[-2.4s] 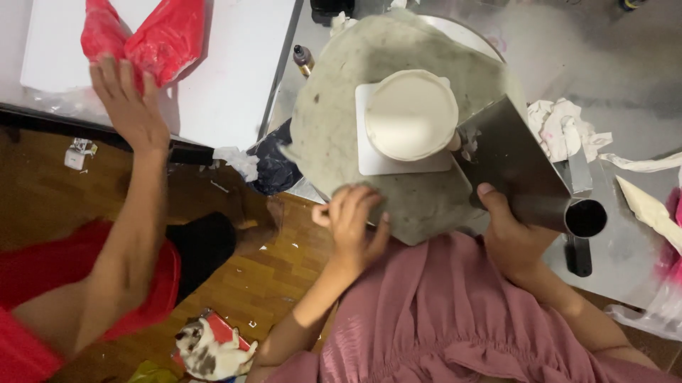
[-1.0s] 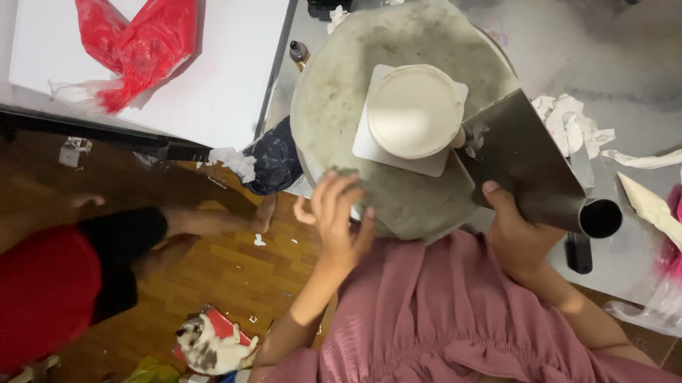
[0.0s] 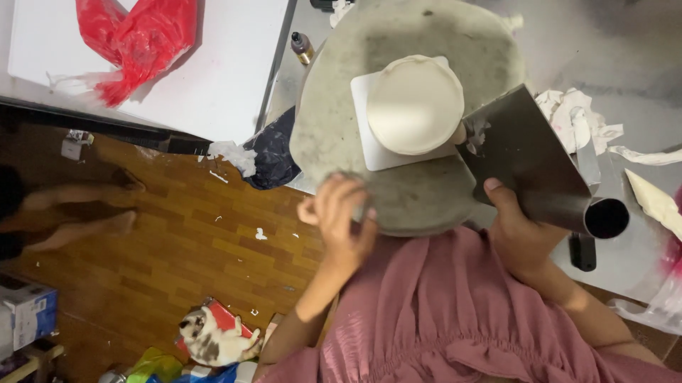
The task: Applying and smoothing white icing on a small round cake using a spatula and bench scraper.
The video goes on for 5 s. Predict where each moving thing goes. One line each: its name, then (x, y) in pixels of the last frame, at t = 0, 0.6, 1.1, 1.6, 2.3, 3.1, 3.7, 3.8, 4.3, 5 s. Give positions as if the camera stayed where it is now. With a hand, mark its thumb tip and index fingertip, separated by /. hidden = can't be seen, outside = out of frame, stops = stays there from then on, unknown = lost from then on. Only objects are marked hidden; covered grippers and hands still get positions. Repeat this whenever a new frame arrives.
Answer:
metal bench scraper: (532, 161) (527, 164) (528, 163) (523, 167) (514, 174) (512, 171) (516, 171) (516, 172) (517, 170) (508, 168)
left hand: (377, 212)/(375, 199) (368, 205)/(366, 189) (368, 204)/(362, 187) (370, 208)/(364, 187) (379, 221)/(373, 202) (361, 201)/(359, 185) (365, 199)/(358, 181) (377, 213)/(371, 195) (393, 226)/(390, 210) (369, 209)/(366, 199)
right hand: (494, 181)/(514, 178) (492, 185)/(504, 180) (492, 182)/(512, 177) (489, 184)/(504, 184) (484, 190)/(495, 188) (481, 187)/(494, 183) (482, 185)/(506, 173) (483, 186)/(509, 171) (484, 185)/(511, 172) (480, 184)/(503, 171)

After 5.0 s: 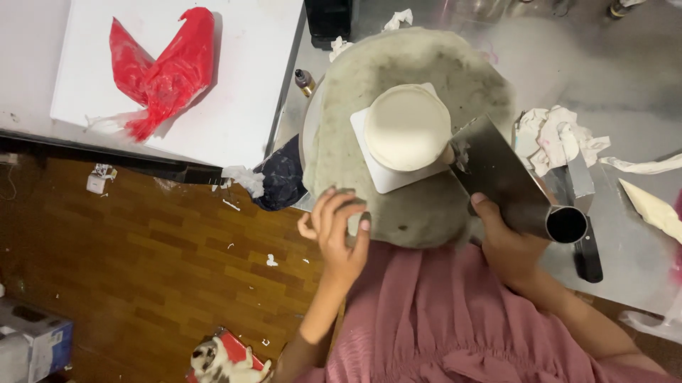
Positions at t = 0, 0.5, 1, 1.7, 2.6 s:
metal bench scraper: (505, 180) (501, 178) (503, 176) (604, 151) (625, 160)
cake turntable with gray-green mat and white iced cake: (407, 137) (406, 140) (405, 135) (392, 140) (368, 152)
left hand: (371, 219)/(368, 209) (376, 219)/(373, 208) (405, 253)/(405, 236) (407, 257)/(404, 242) (398, 261)/(395, 254)
right hand: (478, 196)/(500, 183) (475, 196)/(496, 187) (478, 197)/(501, 187) (652, 162)/(659, 124) (665, 176)/(648, 171)

